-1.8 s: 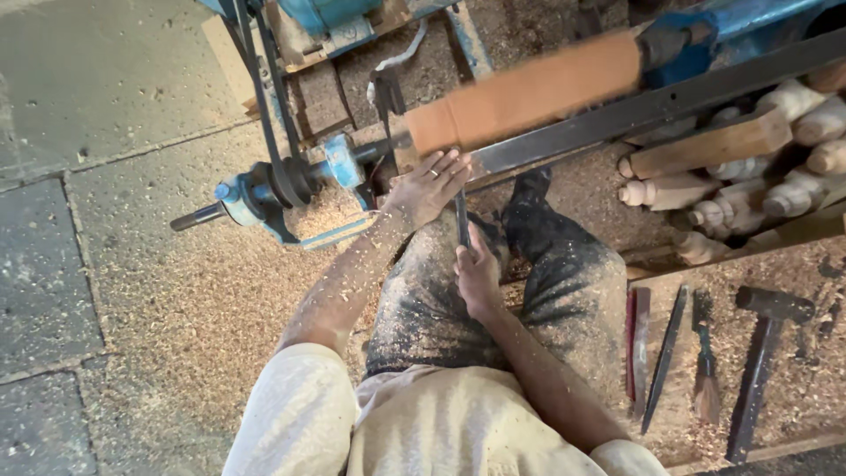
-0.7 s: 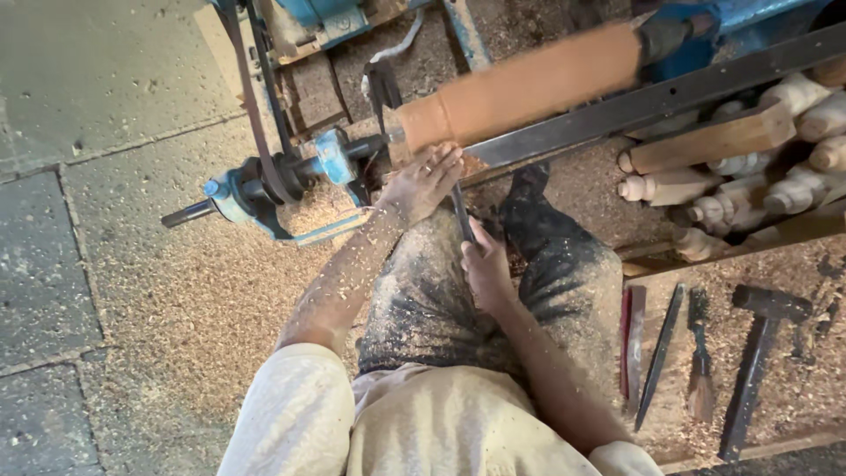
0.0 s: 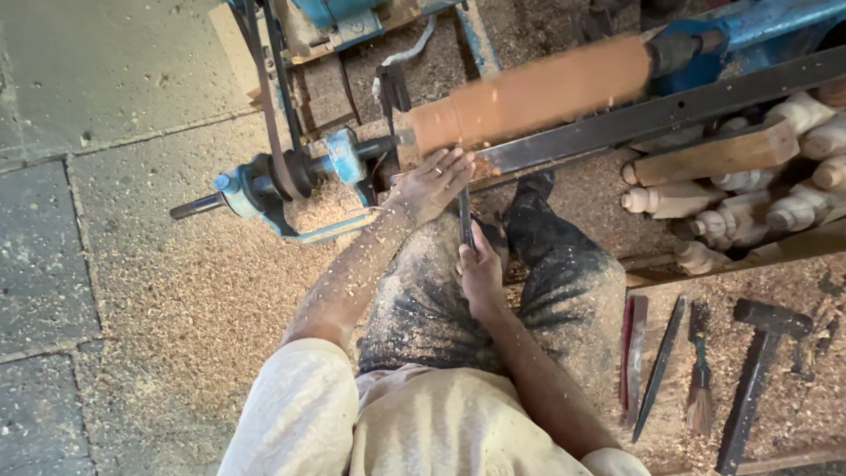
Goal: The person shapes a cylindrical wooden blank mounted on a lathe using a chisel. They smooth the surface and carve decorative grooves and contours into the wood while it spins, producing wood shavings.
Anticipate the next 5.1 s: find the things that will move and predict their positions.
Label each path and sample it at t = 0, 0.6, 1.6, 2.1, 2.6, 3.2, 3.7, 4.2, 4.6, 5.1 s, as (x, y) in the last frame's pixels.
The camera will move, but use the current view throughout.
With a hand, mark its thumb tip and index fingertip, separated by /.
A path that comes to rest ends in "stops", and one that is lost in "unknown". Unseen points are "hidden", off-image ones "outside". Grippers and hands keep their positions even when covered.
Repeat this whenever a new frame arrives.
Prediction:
left hand: (452, 184)/(469, 162) (453, 186)/(463, 165) (447, 216)/(460, 179) (448, 187)/(452, 170) (445, 187)/(462, 168) (451, 189)/(452, 168) (445, 186)/(458, 167) (450, 185)/(461, 165) (452, 184)/(456, 166) (449, 186)/(452, 166)
right hand: (461, 247)/(470, 220) (476, 248)/(479, 221) (476, 252)/(477, 225) (485, 246)/(483, 220) (454, 250)/(464, 225) (488, 241)/(483, 213) (462, 249)/(465, 222) (461, 249)/(468, 222) (478, 249)/(481, 221) (488, 245)/(486, 215)

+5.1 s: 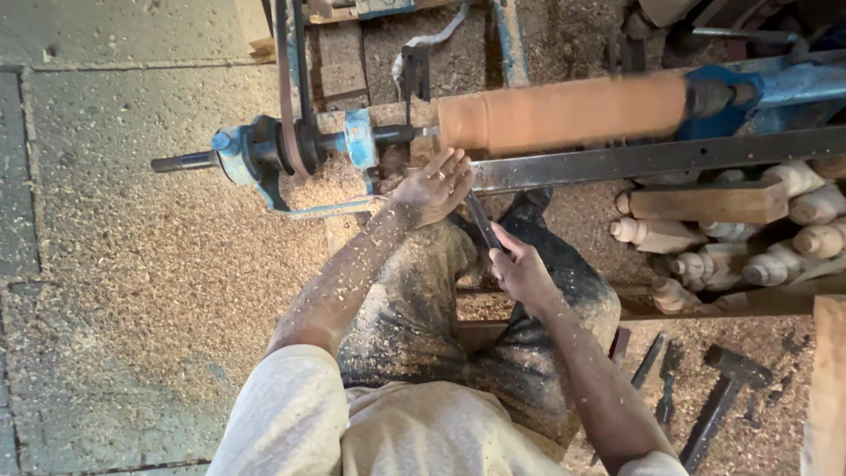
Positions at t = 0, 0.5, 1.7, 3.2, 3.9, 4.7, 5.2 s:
narrow dark steel turning chisel: (482, 223) (472, 228) (460, 226) (466, 227) (467, 226) (475, 222) (465, 227)
left hand: (459, 189)/(466, 170) (453, 199)/(470, 177) (452, 186)/(473, 170) (410, 220)/(436, 185) (458, 188)/(465, 173) (451, 190)/(462, 171) (452, 189)/(470, 168)
right hand: (490, 256)/(491, 225) (473, 260)/(475, 232) (451, 257)/(460, 229) (464, 258)/(471, 231) (467, 256)/(472, 230) (482, 247)/(480, 218) (460, 256)/(469, 228)

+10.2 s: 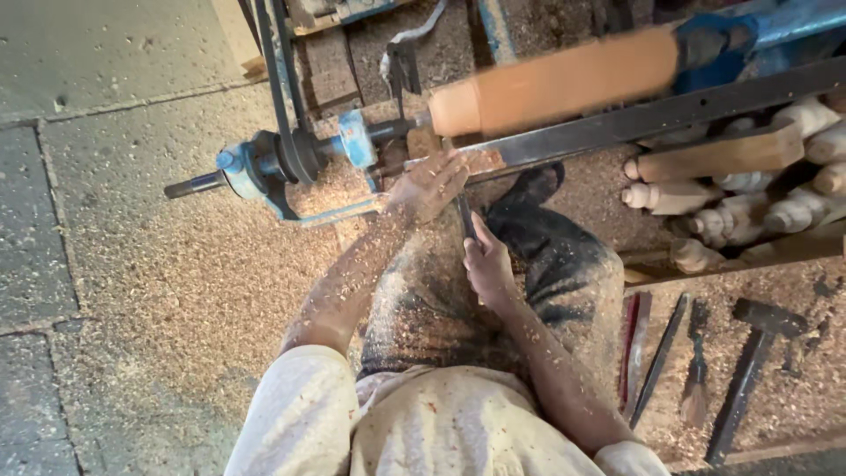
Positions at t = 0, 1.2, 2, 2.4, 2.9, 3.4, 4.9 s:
narrow dark steel turning chisel: (467, 218) (462, 199) hidden hidden hidden hidden hidden
wide flat chisel with wooden handle: (698, 361) (698, 361) (683, 321) (701, 324) (457, 218) (415, 180) (416, 182)
left hand: (448, 188)/(463, 167) (427, 179)/(440, 148) (311, 289)/(306, 273) (409, 236)/(420, 218) (422, 197)/(405, 169) (418, 158)/(416, 157) (415, 149)/(421, 158)
right hand: (466, 241)/(471, 216) (476, 218)/(470, 192) (631, 348)/(644, 353) (635, 351)/(643, 332) (454, 278)/(468, 265) (420, 254)/(441, 227) (417, 255)/(440, 220)

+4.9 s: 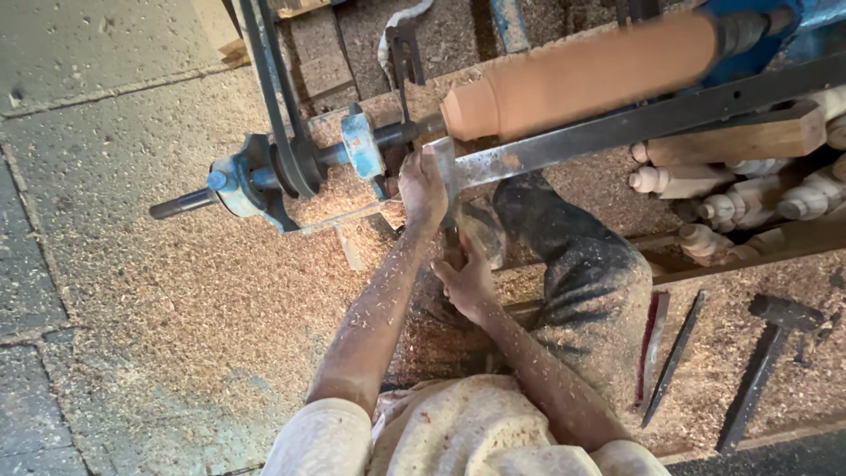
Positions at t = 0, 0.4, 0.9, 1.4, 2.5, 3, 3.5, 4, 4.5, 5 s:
left hand: (427, 148)/(431, 154) (427, 147)/(429, 154) (426, 148)/(426, 149) (428, 148)/(425, 145) (431, 139)/(427, 133) (430, 141)/(426, 131) (433, 145)/(431, 143) (433, 144)/(430, 138) (430, 147)/(423, 132) (426, 147)/(422, 132)

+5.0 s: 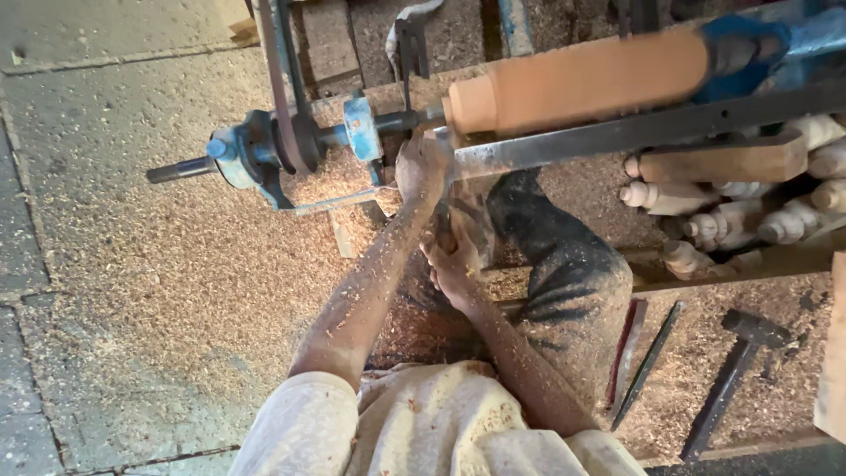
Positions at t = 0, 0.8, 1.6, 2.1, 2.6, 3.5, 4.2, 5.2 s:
narrow dark steel turning chisel: hidden hidden hidden hidden hidden (572, 292) (501, 234) (471, 212)
wide flat chisel with wooden handle: (443, 204) (435, 199) (450, 196) (444, 196) (609, 273) (671, 367) stops
left hand: (427, 140)/(424, 126) (426, 128)/(426, 125) (432, 142)/(431, 142) (429, 141)/(431, 140) (449, 196)/(415, 156) (461, 247)/(456, 229) (451, 208)/(456, 188) (458, 177)/(474, 163)
right hand: (423, 241)/(443, 214) (414, 244)/(446, 210) (437, 241)/(458, 209) (431, 244)/(450, 210) (580, 308)/(599, 293) (596, 352)/(606, 346) (521, 279)/(511, 282) (477, 250)/(480, 221)

